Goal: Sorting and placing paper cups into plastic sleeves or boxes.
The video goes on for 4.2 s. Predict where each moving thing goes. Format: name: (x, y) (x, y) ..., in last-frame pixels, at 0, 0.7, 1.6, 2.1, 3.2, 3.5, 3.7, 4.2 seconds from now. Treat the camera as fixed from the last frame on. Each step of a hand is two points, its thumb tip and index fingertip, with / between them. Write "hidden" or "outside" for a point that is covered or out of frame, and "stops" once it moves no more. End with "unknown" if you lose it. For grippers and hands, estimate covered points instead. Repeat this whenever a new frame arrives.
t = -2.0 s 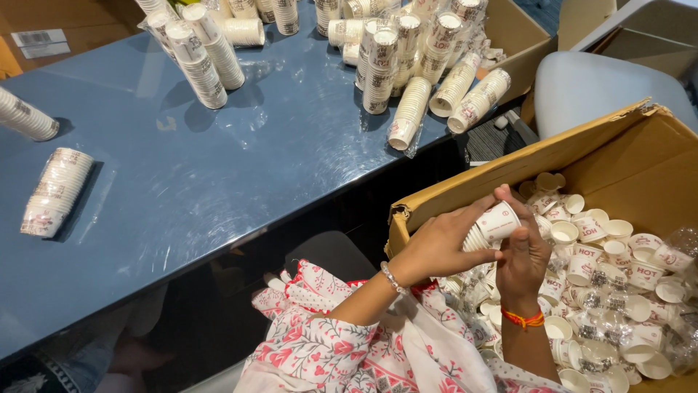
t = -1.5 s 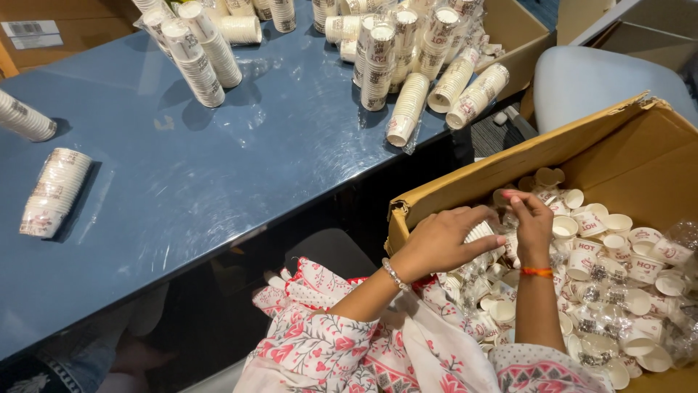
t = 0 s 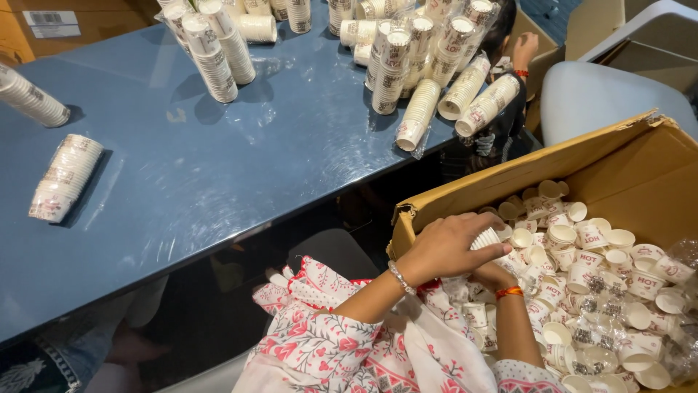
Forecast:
left hand: (508, 250)/(499, 228) (506, 249)/(496, 226) (503, 256)/(493, 202) (508, 249)/(498, 217) (506, 248)/(494, 216) (504, 248)/(492, 217) (503, 254)/(501, 212) (508, 254)/(505, 195)
right hand: (454, 259)/(452, 251) (450, 243)/(442, 225) (514, 243)/(514, 225) (522, 219)/(508, 214) (471, 235)/(453, 219) (472, 228)/(488, 209) (561, 222)/(581, 218) (542, 227)/(559, 222)

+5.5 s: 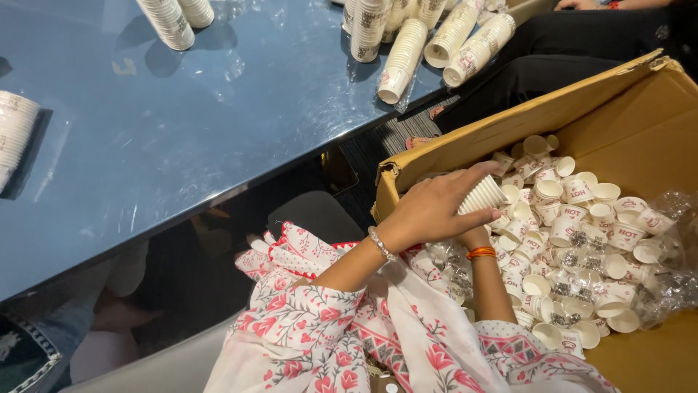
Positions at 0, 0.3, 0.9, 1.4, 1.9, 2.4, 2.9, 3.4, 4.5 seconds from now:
stack of white paper cups: (481, 196) (479, 197) (494, 207) (480, 188) (224, 106) (263, 92) (271, 63) (290, 85) (279, 89)
left hand: (497, 219)/(497, 167) (496, 218)/(497, 164) (489, 238)/(507, 180) (488, 214)/(496, 156) (275, 126)/(281, 99) (353, 147)/(343, 108) (298, 68)/(267, 38) (312, 104)/(275, 79) (369, 196)/(373, 162)
right hand: (442, 219)/(444, 198) (450, 222)/(452, 198) (529, 203)/(519, 176) (458, 221)/(458, 204) (479, 200)/(485, 205) (445, 142)/(457, 117) (453, 155)/(453, 138) (485, 166)/(482, 162) (423, 144)/(424, 123)

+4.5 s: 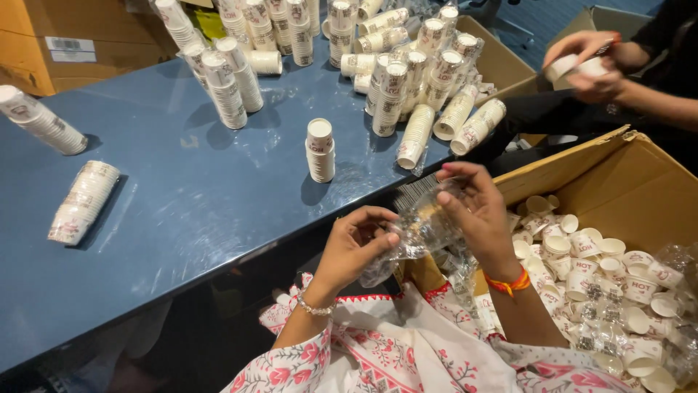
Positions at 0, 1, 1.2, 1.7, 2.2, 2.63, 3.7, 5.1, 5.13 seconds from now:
stack of white paper cups: (320, 151) (320, 151) (320, 151) (320, 151) (320, 151) (315, 156) (306, 217) (321, 201) (321, 202)
clear plastic sleeve: (412, 231) (354, 293) (323, 279) (333, 154) (335, 168) (313, 152) (307, 223) (321, 203) (321, 204)
left hand: (397, 243)/(399, 215) (337, 232)/(350, 208) (330, 229)/(343, 218) (290, 128)/(303, 154) (294, 137)/(301, 159) (302, 163)/(296, 173) (296, 156)/(299, 167) (305, 165)/(304, 159) (308, 168)/(307, 161)
right hand: (441, 199)/(441, 183) (350, 216)/(342, 217) (350, 199)/(343, 192) (339, 131)/(333, 116) (327, 147)/(326, 142) (328, 168)/(325, 154) (317, 161)/(315, 160) (321, 153)/(323, 146) (320, 153)/(323, 146)

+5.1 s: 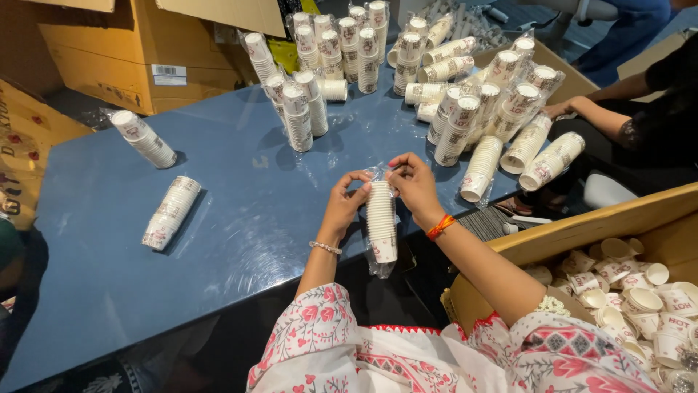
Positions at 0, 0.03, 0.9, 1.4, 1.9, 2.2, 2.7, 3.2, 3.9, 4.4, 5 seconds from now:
stack of white paper cups: (382, 221) (382, 221) (362, 220) (408, 144) (415, 129) stops
clear plastic sleeve: (382, 223) (382, 223) (362, 228) (404, 139) (415, 123) stops
stack of white paper cups: hidden hidden hidden hidden hidden hidden hidden hidden (560, 257) (556, 262) (555, 295)
white paper cup: hidden hidden hidden hidden hidden hidden hidden (575, 300) (609, 282) (614, 292) hidden
left hand: (369, 184)/(367, 179) (372, 187)/(370, 181) (356, 177)/(359, 180) (362, 180)/(362, 175) (363, 181)/(364, 179) (362, 180)/(361, 178) (509, 210)/(510, 203) (561, 266)/(558, 248) (573, 274)/(571, 235) (577, 283)/(582, 250) (572, 309)/(588, 267)
right hand: (385, 174)/(388, 168) (384, 174)/(388, 168) (375, 191)/(368, 184) (398, 166)/(412, 149) (417, 175)/(430, 172) (524, 245)/(522, 235) (558, 311)/(592, 288) (567, 310)/(573, 297) (604, 272)/(598, 254) (604, 287)/(605, 281) (603, 261)/(563, 250)

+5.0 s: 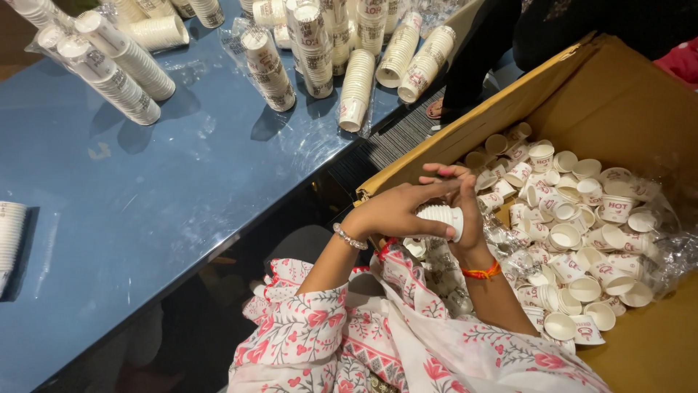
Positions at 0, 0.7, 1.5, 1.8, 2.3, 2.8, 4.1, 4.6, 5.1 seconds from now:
stack of white paper cups: (441, 222) (436, 200) (449, 202) (446, 191) (436, 187) (434, 180) (440, 195) (450, 196) (443, 201)
few nested paper cups: hidden hidden hidden hidden (481, 171) (478, 203) (486, 179) (469, 189) hidden
left hand: (451, 234)/(465, 185) (453, 213)/(447, 187) (452, 226)/(464, 179) (452, 210)/(450, 174) (451, 201)/(435, 163) (448, 194)/(446, 160) (448, 218)/(452, 164) (446, 227)/(459, 162) (442, 229)/(455, 173)
right hand: (478, 174)/(444, 172) (465, 196)/(464, 190) (455, 192)/(455, 188) (421, 208)/(420, 189) (483, 180)/(479, 171) (522, 206)/(493, 196) (482, 195)/(483, 167) (479, 207)/(491, 160) (521, 170)/(520, 158)

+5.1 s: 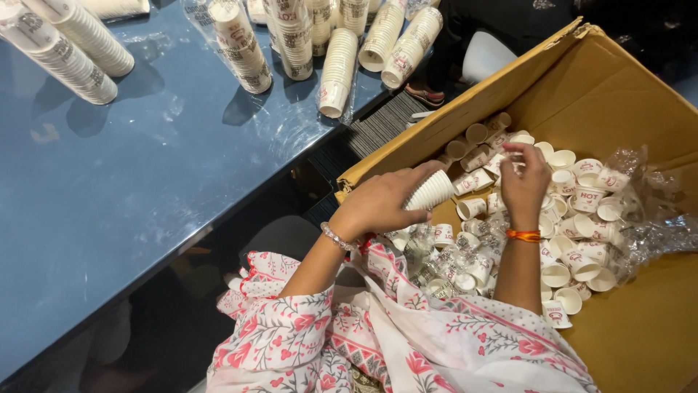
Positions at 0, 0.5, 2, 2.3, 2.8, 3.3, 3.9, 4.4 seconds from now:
stack of white paper cups: (430, 192) (433, 193) (450, 200) (441, 200) (198, 125) (181, 138) stops
left hand: (428, 222)/(443, 164) (430, 221)/(443, 163) (427, 238)/(448, 168) (413, 222)/(407, 157) (222, 134)/(170, 110) (218, 145)/(161, 107) (229, 150)/(140, 130) (333, 176)/(324, 154)
right hand: (507, 161)/(507, 148) (531, 176)/(552, 169) (475, 203)/(456, 169) (463, 225)/(455, 181) (245, 177)/(230, 147) (177, 160)/(145, 103) (425, 172)/(431, 140) (403, 204)/(415, 190)

